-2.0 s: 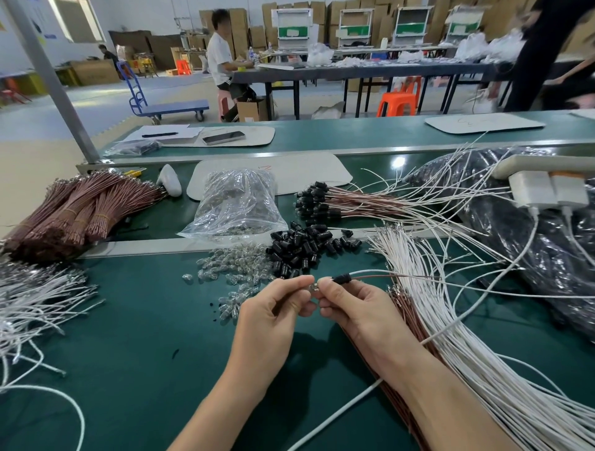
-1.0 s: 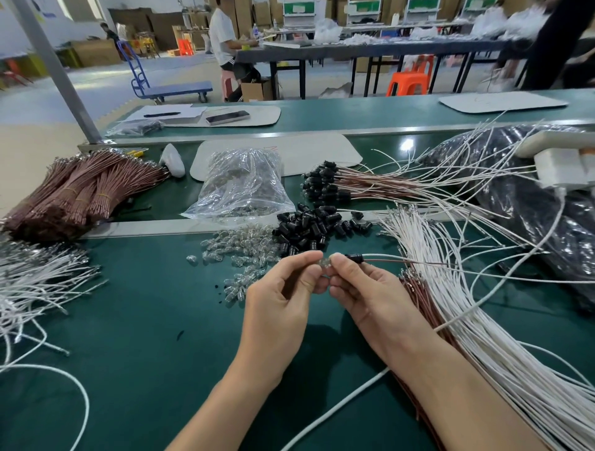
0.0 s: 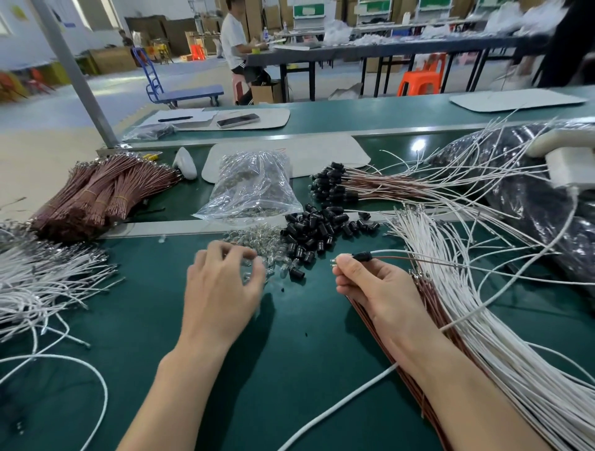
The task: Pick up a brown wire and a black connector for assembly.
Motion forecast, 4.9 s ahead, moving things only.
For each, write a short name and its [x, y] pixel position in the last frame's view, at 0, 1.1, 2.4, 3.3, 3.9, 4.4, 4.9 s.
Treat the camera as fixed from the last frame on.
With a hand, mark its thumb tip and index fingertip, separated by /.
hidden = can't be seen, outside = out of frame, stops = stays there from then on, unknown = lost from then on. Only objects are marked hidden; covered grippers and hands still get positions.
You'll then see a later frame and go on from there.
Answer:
left hand: [256, 261]/[253, 258] [318, 268]/[326, 254] [323, 274]/[328, 257] [329, 276]/[329, 258] [324, 280]/[323, 258] [324, 273]/[328, 261] [329, 278]/[327, 264]
right hand: [339, 256]/[331, 262] [344, 255]/[334, 262] [340, 260]/[329, 264] [335, 261]/[323, 269] [336, 265]/[323, 269] [334, 260]/[322, 270] [335, 264]/[326, 273]

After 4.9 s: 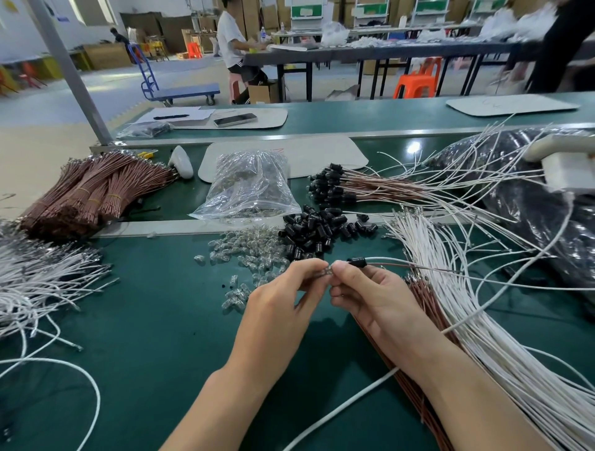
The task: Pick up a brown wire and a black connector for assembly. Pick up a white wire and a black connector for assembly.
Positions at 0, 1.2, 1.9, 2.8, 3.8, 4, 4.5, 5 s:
brown and white wire pair with black connector: [390, 263] [384, 263] [369, 266] [366, 266] [358, 262] [307, 244] [392, 139] [393, 175]
left hand: [329, 280]/[327, 266] [317, 273]/[319, 254] [315, 264]/[300, 281] [314, 262]/[303, 283] [285, 252]/[293, 273] [213, 238]/[231, 256] [310, 184]/[310, 177] [342, 153]/[330, 134]
right hand: [336, 266]/[326, 275] [336, 259]/[325, 254] [329, 265]/[325, 265] [333, 265]/[333, 266] [334, 258]/[327, 258] [358, 249]/[346, 243] [477, 109]/[452, 111] [434, 155]/[427, 153]

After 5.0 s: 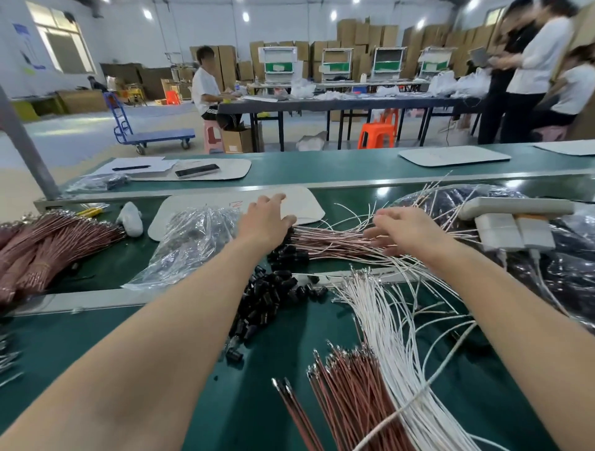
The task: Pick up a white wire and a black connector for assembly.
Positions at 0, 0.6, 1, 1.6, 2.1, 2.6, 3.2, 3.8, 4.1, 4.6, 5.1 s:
brown wire: hidden outside outside [268, 431] [201, 343] [211, 343] [209, 342] [215, 362] [249, 365] [292, 355] [340, 330]
black connector: hidden hidden hidden hidden hidden [325, 320] [313, 326] [305, 333] [298, 334] [281, 348] [293, 342]
left hand: [291, 214]/[281, 195] [285, 422]/[310, 404] [277, 394]/[284, 385] [214, 374]/[222, 372] [147, 355]/[158, 349] [158, 352]/[165, 350] [166, 356]/[175, 353] [174, 358]/[188, 356] [208, 369]/[218, 366] [238, 378]/[235, 359] [242, 380]/[247, 370]
right hand: [377, 218]/[373, 214] [325, 296]/[313, 281] [298, 313]/[290, 294] [263, 329]/[265, 312] [268, 330]/[277, 327] [332, 329]/[323, 304] [318, 329]/[320, 298] [306, 348]/[310, 297] [299, 350]/[303, 301] [279, 356]/[277, 320] [289, 346]/[283, 316]

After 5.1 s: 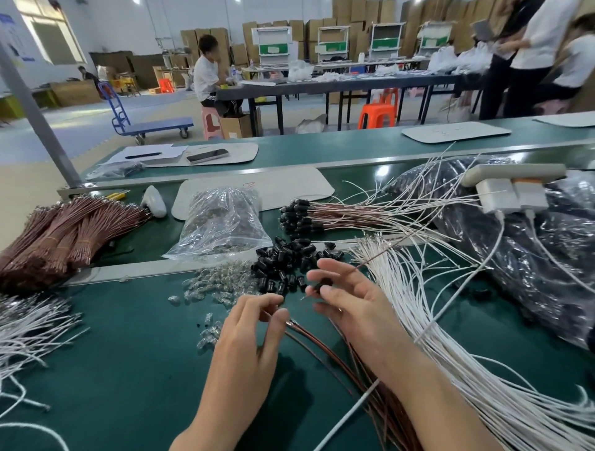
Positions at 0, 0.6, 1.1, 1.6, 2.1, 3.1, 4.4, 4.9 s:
brown wire: [367, 261] [521, 275] [517, 269] [421, 265] [408, 269] [383, 249] [362, 258] [367, 258]
black connector: [323, 285] [451, 265] [448, 263] [372, 268] [363, 272] [360, 269] [345, 273] [339, 275]
white wire: hidden [417, 297] [368, 221] [231, 311] [220, 312] [250, 314] [210, 336] [207, 362]
left hand: [284, 313]/[287, 306] [409, 255]/[389, 275] [305, 150]/[323, 154] [150, 297]/[167, 319] [289, 260]/[280, 260] [288, 309]/[295, 299] [287, 311]/[290, 302] [288, 312]/[288, 311]
right hand: [319, 289]/[314, 264] [454, 266]/[468, 253] [449, 264]/[462, 249] [366, 273]/[370, 259] [360, 277]/[366, 264] [361, 275]/[352, 255] [347, 279]/[337, 260] [343, 280]/[332, 262]

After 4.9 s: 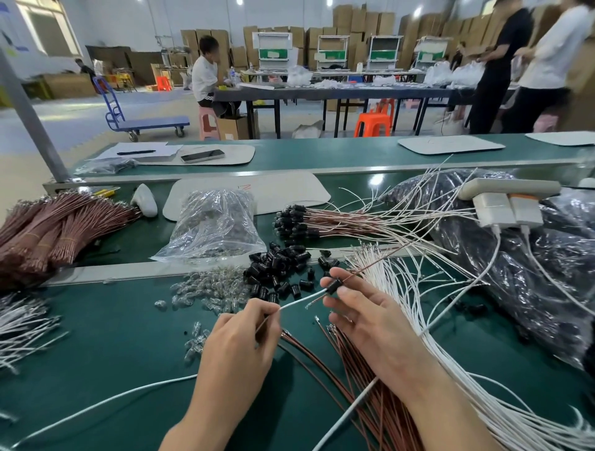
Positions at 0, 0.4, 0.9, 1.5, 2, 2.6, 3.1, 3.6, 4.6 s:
brown wire: [363, 270] [349, 288] [354, 287] [343, 295] [347, 299] [354, 293] [355, 296] [322, 290] [312, 297]
black connector: [334, 286] [322, 295] [316, 301] [297, 313] [283, 307] [290, 305] [292, 307] [272, 295] [259, 296]
white wire: [191, 377] [186, 367] [221, 352] [251, 345] [259, 318] [280, 308] [280, 311] [315, 282] [352, 277]
left hand: [279, 324]/[279, 323] [270, 322]/[268, 319] [285, 318]/[284, 308] [298, 324]/[291, 309] [273, 312]/[278, 297] [281, 314]/[281, 305] [281, 317]/[281, 311] [262, 305]/[263, 293] [250, 304]/[244, 297]
right hand: [337, 292]/[327, 273] [329, 295]/[315, 284] [326, 295]/[310, 286] [306, 306]/[297, 293] [309, 296]/[299, 295] [316, 292]/[305, 288] [312, 293]/[302, 290] [363, 272]/[348, 269] [446, 254]/[431, 253]

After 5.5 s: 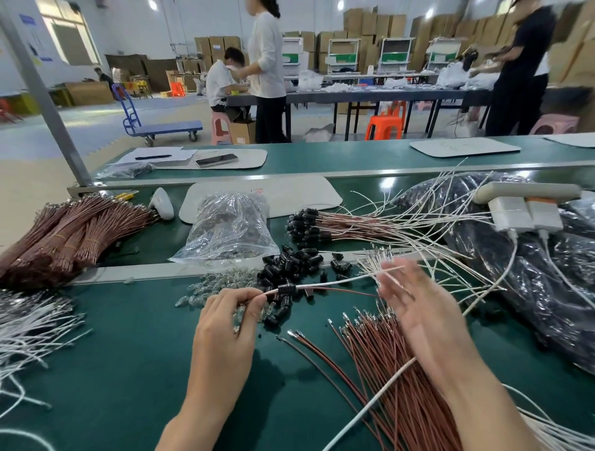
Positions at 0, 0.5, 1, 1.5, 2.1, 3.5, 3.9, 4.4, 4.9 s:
brown wire: [325, 288] [310, 259] [362, 305] [366, 301] [379, 297] [381, 294] [376, 288] [377, 290] [376, 293]
black connector: [286, 290] [265, 270] [307, 308] [323, 307] [337, 300] [342, 304] [342, 303] [344, 303] [337, 297]
white wire: [372, 274] [338, 237] [380, 287] [370, 284] [373, 281] [368, 285] [366, 283] [368, 284] [365, 280]
left hand: [260, 300]/[265, 298] [245, 289]/[253, 292] [299, 315]/[302, 315] [303, 316]/[305, 314] [293, 309]/[299, 312] [296, 313]/[302, 328] [297, 314]/[304, 330] [300, 318]/[307, 329] [299, 317]/[303, 316]
right hand: [413, 260]/[388, 259] [350, 292]/[344, 303] [317, 305]/[304, 296] [309, 311]/[312, 298] [320, 305]/[323, 292] [313, 311]/[316, 291] [311, 314]/[317, 293] [313, 312]/[318, 289] [328, 297]/[325, 280]

